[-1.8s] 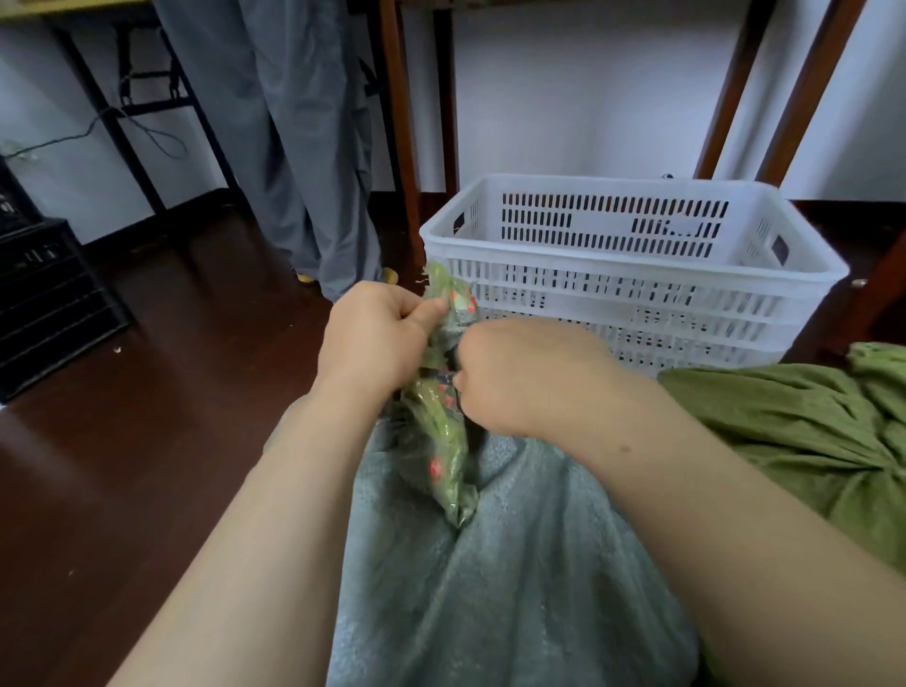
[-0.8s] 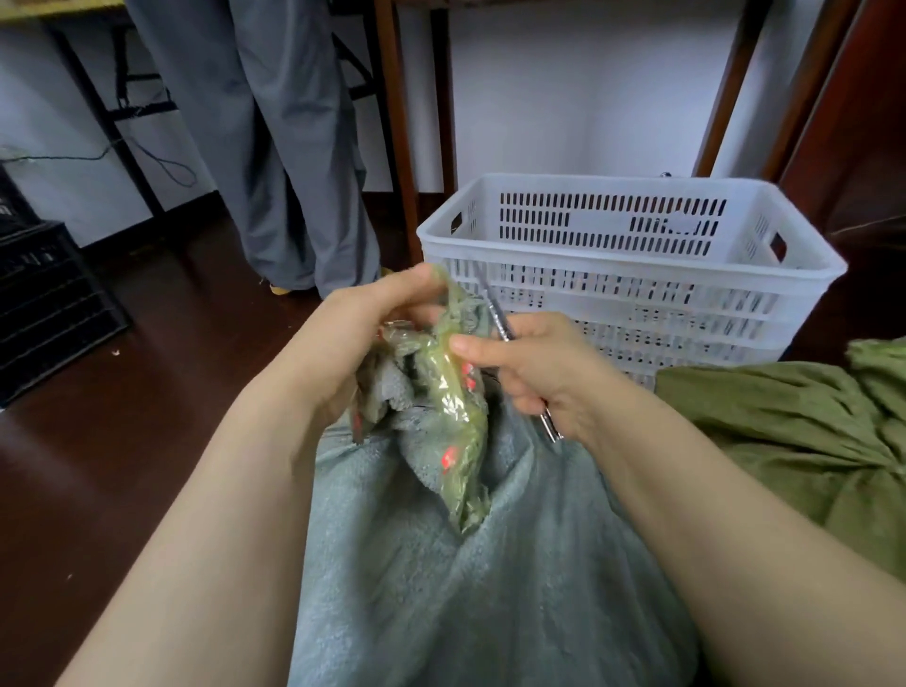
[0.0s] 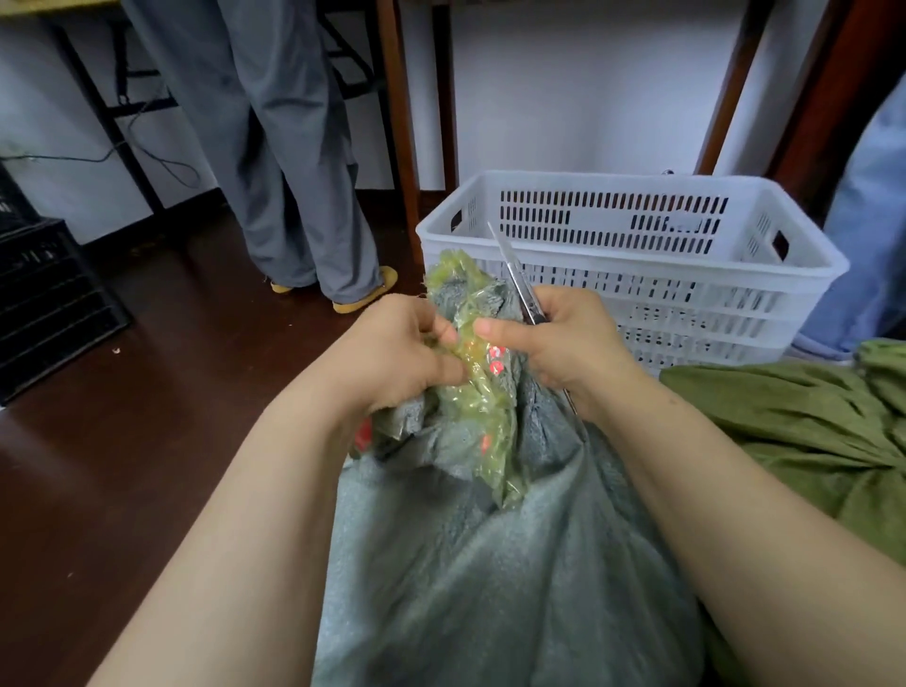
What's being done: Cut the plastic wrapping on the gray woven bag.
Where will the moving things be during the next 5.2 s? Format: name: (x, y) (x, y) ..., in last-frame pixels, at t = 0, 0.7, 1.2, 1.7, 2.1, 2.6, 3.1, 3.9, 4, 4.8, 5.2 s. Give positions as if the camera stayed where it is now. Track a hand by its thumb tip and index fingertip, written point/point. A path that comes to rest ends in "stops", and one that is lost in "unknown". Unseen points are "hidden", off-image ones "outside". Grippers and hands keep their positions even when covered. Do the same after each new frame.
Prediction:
gray woven bag: (495, 517) (505, 514) (501, 515) (491, 529) (493, 529) (499, 514) (481, 529) (499, 524) (499, 529) (507, 515) (498, 539)
slim silver utility knife: (532, 306) (491, 332) (485, 344) (459, 360) (470, 358) (484, 356) (512, 326) (525, 289) (527, 296) (490, 331) hidden
left hand: (471, 376)/(455, 353) (440, 321)/(452, 326) (453, 310)/(452, 327) (450, 323)/(449, 362) (444, 323)/(432, 349) (423, 299)/(411, 331) (472, 290)/(460, 307) (509, 355)/(464, 339) (507, 370)/(461, 352) (441, 289)/(448, 318) (451, 306)/(443, 341)
right hand: (474, 328)/(496, 324) (501, 340)/(506, 375) (494, 337)/(509, 377) (472, 359)/(491, 361) (488, 368)/(499, 374) (503, 360)/(516, 397) (458, 334)/(472, 342) (481, 301)/(498, 322) (483, 312)/(501, 316) (503, 324)/(507, 353) (489, 320)/(477, 332)

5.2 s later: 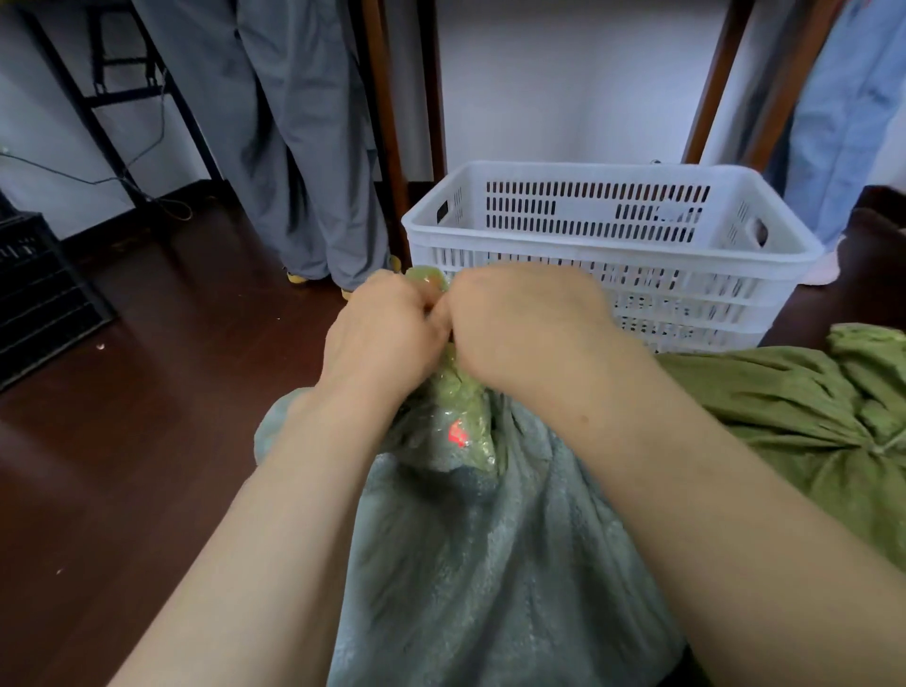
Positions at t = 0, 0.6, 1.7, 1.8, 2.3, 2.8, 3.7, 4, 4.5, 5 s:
slim silver utility knife: hidden hidden (448, 364) (489, 355) (506, 309) (536, 299) (515, 326) (487, 323) hidden hidden
left hand: (434, 296)/(425, 331) (425, 285)/(426, 311) (382, 292)/(381, 324) (376, 292)/(382, 321) (476, 374)/(437, 317) (482, 362)/(448, 326) (427, 315)/(428, 341) (431, 302)/(434, 330) (457, 300)/(441, 351) (426, 304)/(398, 347)
right hand: (470, 309)/(459, 321) (463, 330)/(447, 339) (465, 368)/(477, 395) (487, 357)/(496, 383) (452, 312)/(478, 318) (478, 298)/(500, 310) (501, 314)/(508, 350) (495, 311)/(509, 348) (467, 336)/(503, 340) (464, 360)/(484, 372)

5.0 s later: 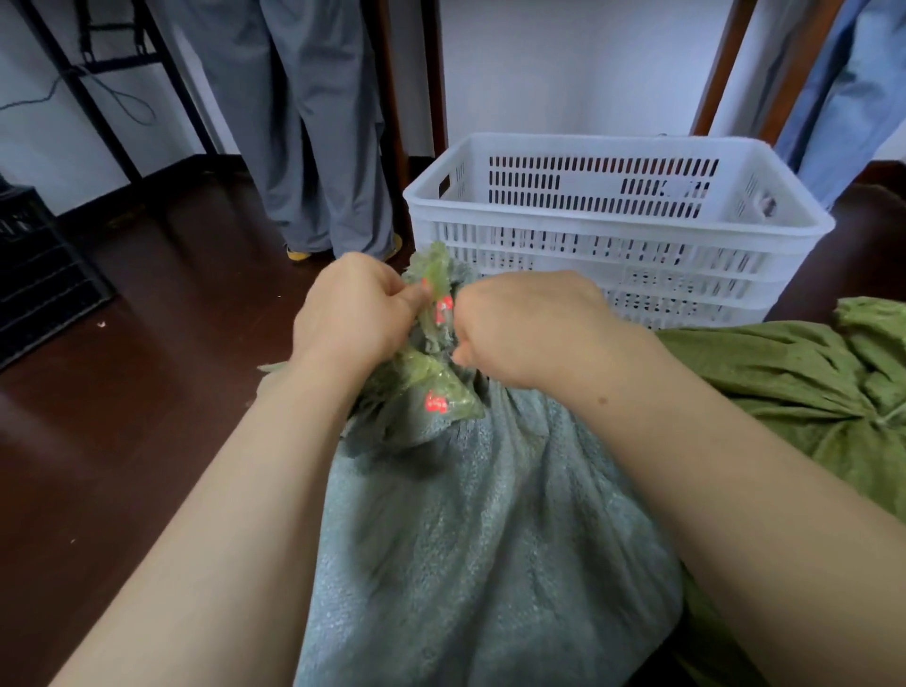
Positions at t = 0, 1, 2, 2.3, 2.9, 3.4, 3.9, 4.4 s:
gray woven bag: (481, 503) (472, 499) (488, 513) (489, 507) (503, 499) (508, 488) (510, 489) (518, 491)
slim silver utility knife: hidden (513, 326) (532, 284) (523, 279) (552, 315) (509, 288) (540, 304) hidden
left hand: (432, 275)/(403, 318) (434, 243)/(440, 279) (484, 345)/(443, 265) (487, 325)/(483, 329) (470, 315)/(461, 326) (465, 299)/(472, 317) (470, 282)/(474, 312) (489, 279)/(483, 316)
right hand: (470, 330)/(492, 340) (446, 310)/(475, 343) (480, 292)/(497, 305) (471, 280)/(483, 303) (521, 308)/(520, 318) (525, 300)/(524, 308) (555, 296)/(560, 310) (529, 310)/(539, 320)

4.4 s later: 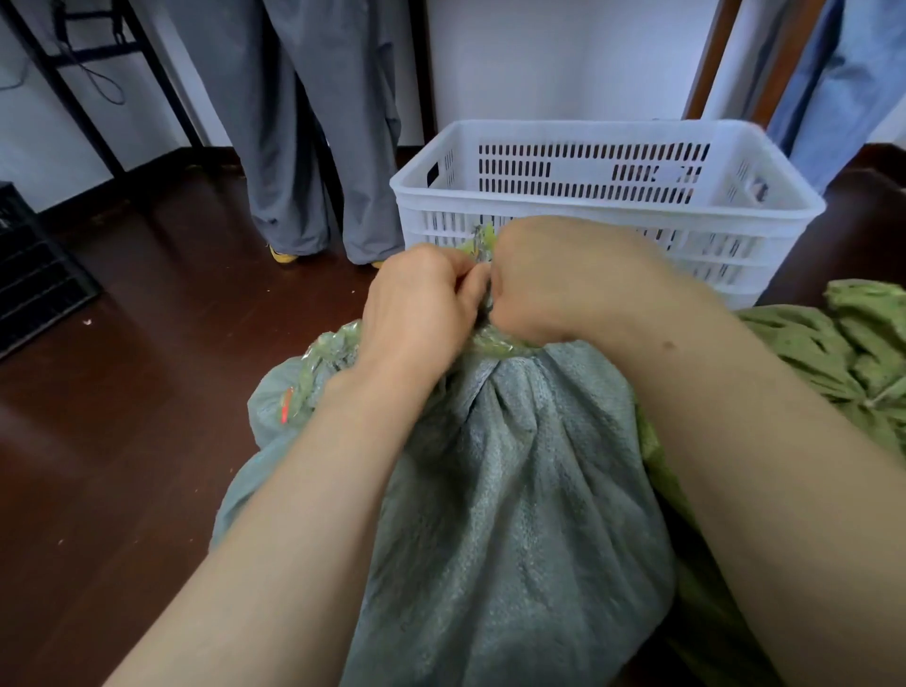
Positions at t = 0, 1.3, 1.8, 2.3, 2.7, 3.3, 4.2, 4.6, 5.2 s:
gray woven bag: (503, 482) (482, 483) (477, 504) (469, 506) (479, 505) (476, 509) (463, 492) (475, 492) (473, 494)
slim silver utility knife: hidden (462, 289) (433, 322) (449, 356) (440, 345) (429, 339) (508, 298) (542, 288) (526, 280)
left hand: (471, 266)/(464, 303) (433, 235)/(423, 259) (424, 250)/(421, 256) (377, 291)/(399, 326) (433, 296)/(403, 334) (420, 276)/(409, 286) (450, 240)/(429, 245) (488, 336)/(459, 293) (480, 306)/(451, 332)
right hand: (511, 296)/(519, 305) (497, 272)/(512, 284) (460, 314)/(471, 319) (479, 347)/(491, 363) (469, 330)/(486, 334) (457, 341)/(463, 344) (440, 291)/(463, 299) (481, 267)/(510, 283) (468, 260)/(478, 283)

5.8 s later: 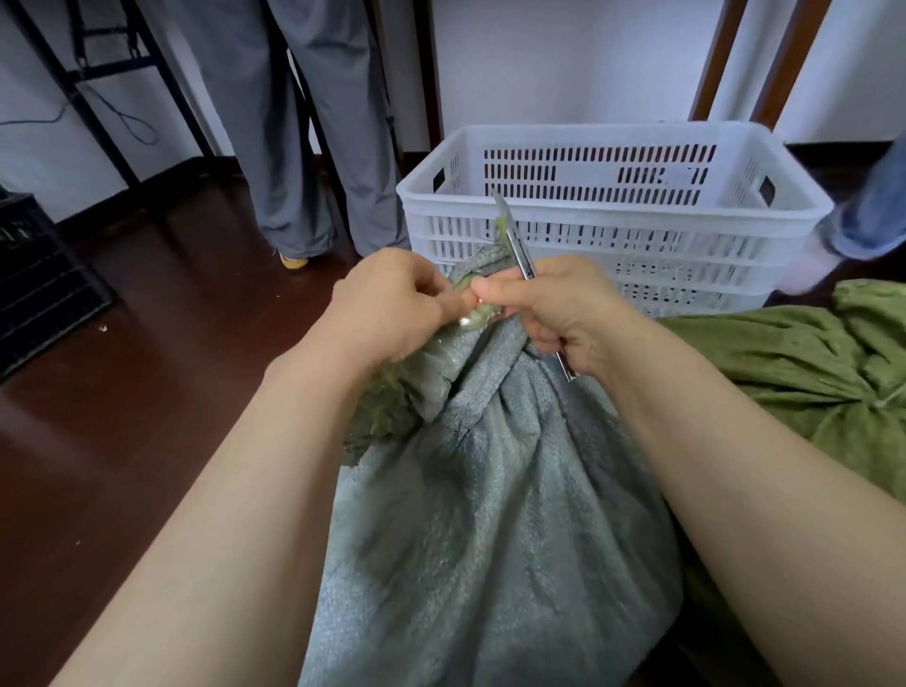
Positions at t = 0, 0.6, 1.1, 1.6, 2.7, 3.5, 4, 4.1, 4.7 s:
gray woven bag: (488, 489) (499, 473) (503, 464) (504, 465) (503, 494) (505, 498) (497, 481) (504, 484) (493, 473)
slim silver utility knife: (529, 279) (508, 261) (501, 275) (494, 283) (500, 360) (486, 334) (540, 245) (541, 266) (609, 292)
left hand: (485, 291)/(455, 310) (443, 269)/(439, 283) (456, 265)/(443, 280) (464, 251)/(464, 290) (498, 371)/(481, 356) (493, 339)/(478, 332) (463, 317)/(462, 298) (490, 318)/(489, 300) (462, 288)/(465, 316)
right hand: (470, 289)/(487, 297) (524, 272)/(525, 299) (510, 271)/(521, 297) (519, 269)/(548, 274) (536, 356)/(542, 373) (506, 327)/(523, 332) (486, 242)/(525, 276) (478, 269)/(519, 287) (576, 297)/(585, 285)

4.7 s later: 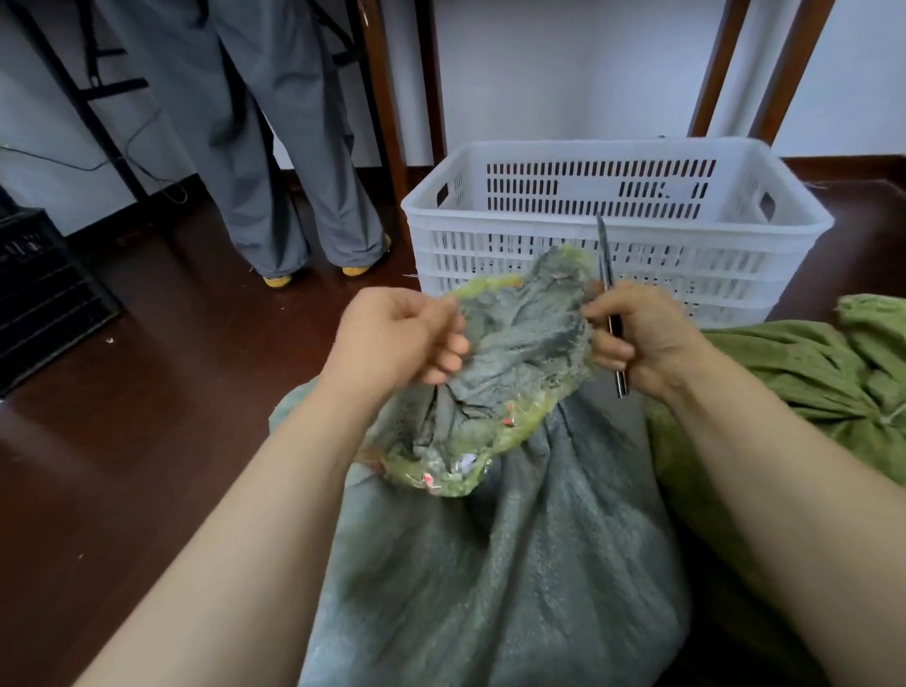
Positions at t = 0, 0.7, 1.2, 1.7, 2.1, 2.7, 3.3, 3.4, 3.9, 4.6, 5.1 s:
gray woven bag: (498, 489) (504, 498) (505, 485) (497, 494) (507, 487) (497, 522) (501, 512) (502, 513) (500, 517) (484, 514) (449, 473)
slim silver utility knife: (613, 309) (602, 286) (637, 197) (593, 252) (663, 256) (558, 353) (518, 343) (523, 339) (512, 330) (500, 310) (488, 283)
left hand: (468, 306)/(471, 334) (483, 311)/(468, 264) (453, 273)/(443, 276) (451, 228)/(428, 283) (409, 407)/(404, 401) (435, 352)/(399, 334) (438, 381)/(414, 362) (440, 379)/(412, 357) (440, 380)/(415, 354) (385, 401)/(352, 358) (381, 335)/(384, 341)
right hand: (580, 313)/(589, 302) (577, 299)/(592, 289) (534, 211)/(561, 206) (507, 285)/(506, 304) (626, 302)/(634, 302) (528, 303)/(510, 349) (507, 327)/(486, 335) (513, 317)/(495, 332) (509, 342)/(487, 332) (466, 352)/(490, 323) (482, 324)/(488, 309)

